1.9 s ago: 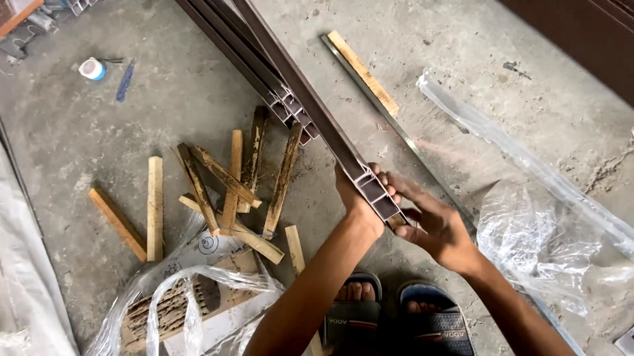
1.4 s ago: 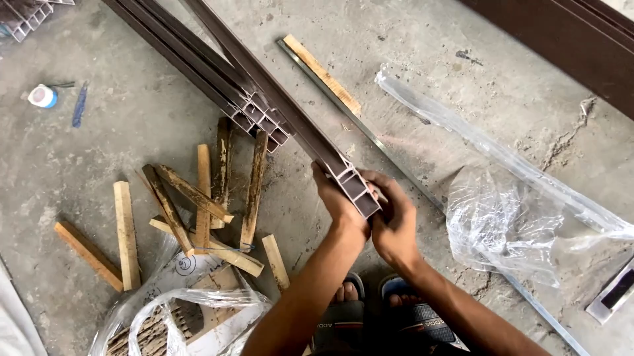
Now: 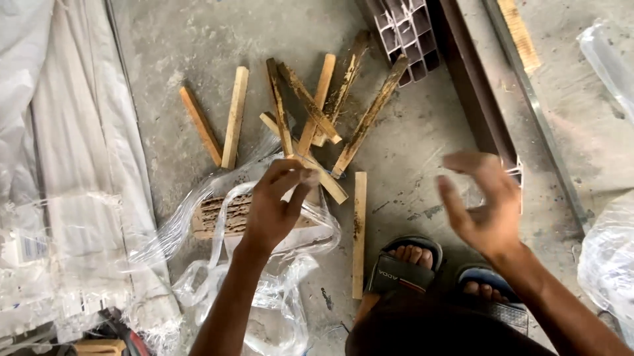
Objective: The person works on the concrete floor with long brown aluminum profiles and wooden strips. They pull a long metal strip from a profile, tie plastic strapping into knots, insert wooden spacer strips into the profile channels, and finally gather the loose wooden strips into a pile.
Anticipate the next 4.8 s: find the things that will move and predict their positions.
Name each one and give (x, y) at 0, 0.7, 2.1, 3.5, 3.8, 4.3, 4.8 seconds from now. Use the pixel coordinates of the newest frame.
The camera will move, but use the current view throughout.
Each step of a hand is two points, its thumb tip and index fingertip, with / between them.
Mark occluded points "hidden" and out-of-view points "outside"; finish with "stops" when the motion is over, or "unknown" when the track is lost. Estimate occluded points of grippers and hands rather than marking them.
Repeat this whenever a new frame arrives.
clear plastic strip: hidden (587, 140) outside (560, 108) (632, 97) outside outside
left hand: (308, 178)/(310, 171) (417, 160)/(411, 163) (514, 172)/(512, 167) (565, 125)/(549, 132) (623, 125)/(613, 140) outside (293, 248)/(283, 213)
right hand: (450, 173)/(453, 160) outside outside (579, 84)/(585, 65) outside/(626, 44) outside outside

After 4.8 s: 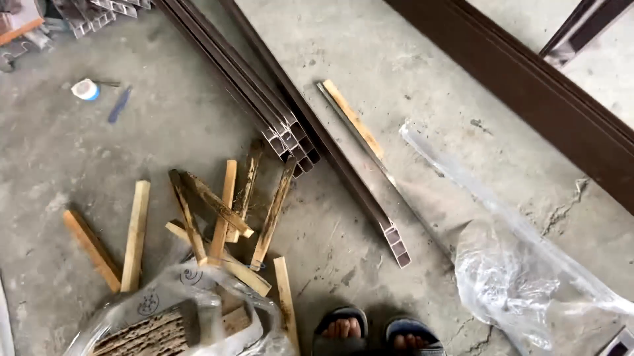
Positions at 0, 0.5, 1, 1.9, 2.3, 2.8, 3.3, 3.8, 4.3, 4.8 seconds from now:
pale wooden strip: (136, 235) (136, 235) (136, 235) (136, 235) (136, 235) (136, 235) (136, 235) (136, 235) (333, 247) (356, 233)
clear plastic strip: (425, 127) (439, 147) (376, 175) (365, 226) (357, 302) (340, 291) (316, 283) (314, 304) (386, 224) (382, 279)
left hand: (208, 352)/(194, 318) (391, 152)/(382, 186) (371, 149)/(370, 170) (335, 233)/(336, 225) (355, 313)/(340, 316) (321, 268)/(345, 321) (301, 258)/(324, 287) (137, 269)/(115, 269) (329, 291)/(340, 289) (371, 314)/(368, 297)
right hand: (623, 11)/(618, 45) (560, 9)/(575, 83) (368, 189)/(381, 98) (386, 230)/(381, 246) (373, 292)/(370, 289) (371, 289)/(355, 279) (334, 291)/(334, 293) (339, 327)/(341, 330) (380, 260)/(370, 272) (385, 311)/(380, 319)

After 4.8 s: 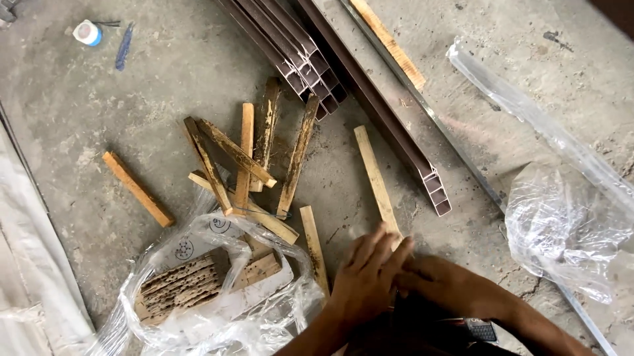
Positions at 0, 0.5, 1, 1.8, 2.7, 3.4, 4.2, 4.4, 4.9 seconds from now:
pale wooden strip: (378, 186) (367, 195) stops
pale wooden strip: (251, 211) (251, 211) (251, 211) (254, 221) (293, 216) (326, 199) (320, 158) (319, 147) (326, 130)
clear plastic strip: (405, 233) (397, 279) (338, 267) (276, 269) (300, 188) (322, 176) (323, 155) (320, 144) (330, 123)
left hand: (392, 269)/(389, 250) (404, 273)/(402, 306) (349, 265)/(362, 279) (279, 273)/(273, 291) (280, 189)/(294, 195) (294, 171)/(328, 173) (293, 158)/(308, 148) (304, 158)/(314, 149) (336, 147)/(321, 141)
right hand: (408, 267)/(401, 273) (421, 297)/(405, 280) (369, 286)/(364, 284) (290, 264)/(289, 254) (334, 202)/(311, 206) (360, 203)/(358, 203) (353, 148)/(339, 145) (342, 139)/(330, 126) (318, 135)/(321, 119)

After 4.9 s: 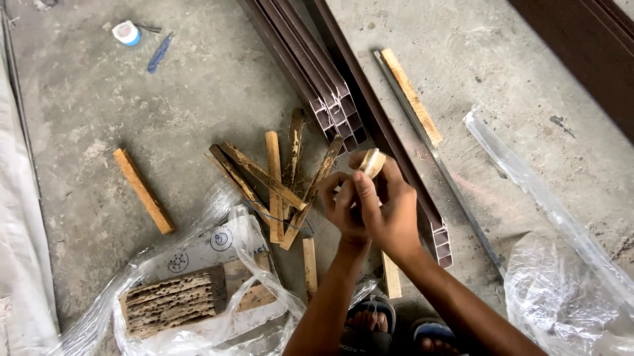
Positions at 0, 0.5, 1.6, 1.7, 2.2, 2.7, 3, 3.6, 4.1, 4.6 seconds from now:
long brown aluminum profile: (376, 119) (376, 119) (388, 131) (389, 125) (401, 111) (406, 109) (406, 86) (421, 71) (384, 43) (412, 43)
pale wooden strip: (369, 170) (426, 213) outside outside outside outside (530, 351) (501, 307) (483, 246) hidden
clear plastic strip: (371, 163) (446, 181) (492, 256) (485, 261) (467, 261) (473, 248) (476, 239) (455, 223) hidden hidden
left hand: (372, 186)/(357, 177) (416, 233)/(414, 222) (395, 178)/(420, 175) (390, 176)/(409, 172) (400, 179)/(416, 180) (403, 181)/(421, 177) (394, 168)/(412, 172) (403, 160)/(394, 149) (366, 126)/(391, 136) (380, 115)/(413, 125)
right hand: (360, 173)/(362, 158) (451, 198)/(429, 184) (501, 278)/(485, 253) (506, 276)/(481, 271) (484, 275)/(467, 289) (469, 257)/(468, 238) (476, 242)/(464, 224) (492, 289)/(473, 264) (479, 272)/(470, 237) (495, 214)/(508, 220)

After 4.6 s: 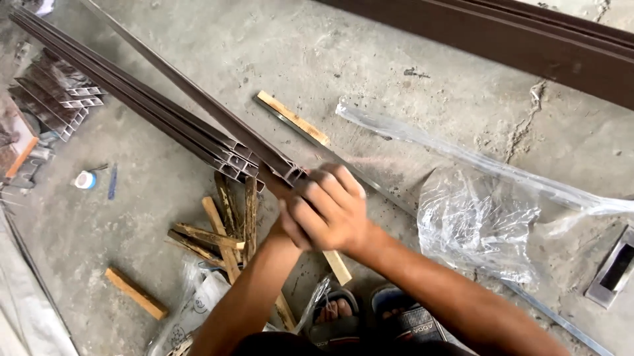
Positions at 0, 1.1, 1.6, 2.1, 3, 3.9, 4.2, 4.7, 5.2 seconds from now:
long brown aluminum profile: (210, 105) (243, 123) (225, 150) stops
clear plastic strip: hidden hidden hidden (258, 209) (340, 168) (381, 167) (382, 163) (394, 155) (389, 163)
left hand: (259, 150)/(285, 145) (327, 221)/(309, 214) (339, 286)/(320, 273) (251, 230)/(282, 221) (288, 242)/(292, 246) (314, 223)/(318, 221) (320, 213)/(323, 209) (325, 185)/(327, 196) (375, 182)/(374, 185)
right hand: (289, 200)/(300, 200) (350, 191)/(359, 170) (433, 157)/(434, 155) (300, 287)/(288, 266) (378, 165)/(386, 145) (338, 219)/(336, 220) (329, 218)/(327, 214) (331, 171)/(331, 159) (381, 103)/(375, 102)

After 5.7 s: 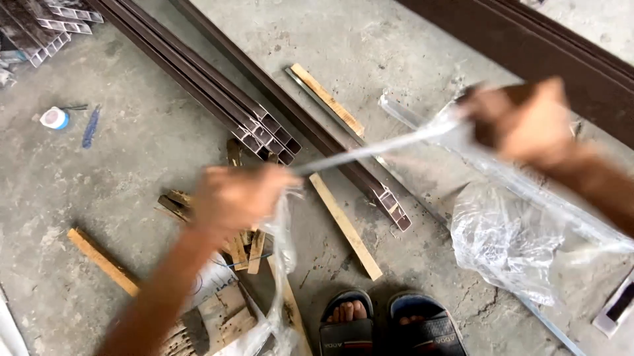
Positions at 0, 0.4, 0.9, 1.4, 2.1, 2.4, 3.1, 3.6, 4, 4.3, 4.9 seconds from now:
clear plastic strip: (376, 148) (396, 137) (434, 115) (380, 152) (319, 132) (324, 162) (322, 155) (336, 144) (320, 226) (328, 231) (333, 244)
left hand: (319, 195)/(320, 191) (149, 208)/(140, 212) (350, 151)/(361, 170) (281, 133)/(270, 158) (277, 44)/(280, 67) (259, 114)/(231, 110) (282, 117)/(286, 89) (312, 148)/(269, 113) (343, 222)/(360, 260) (348, 239)/(330, 256) (336, 264)/(321, 267)

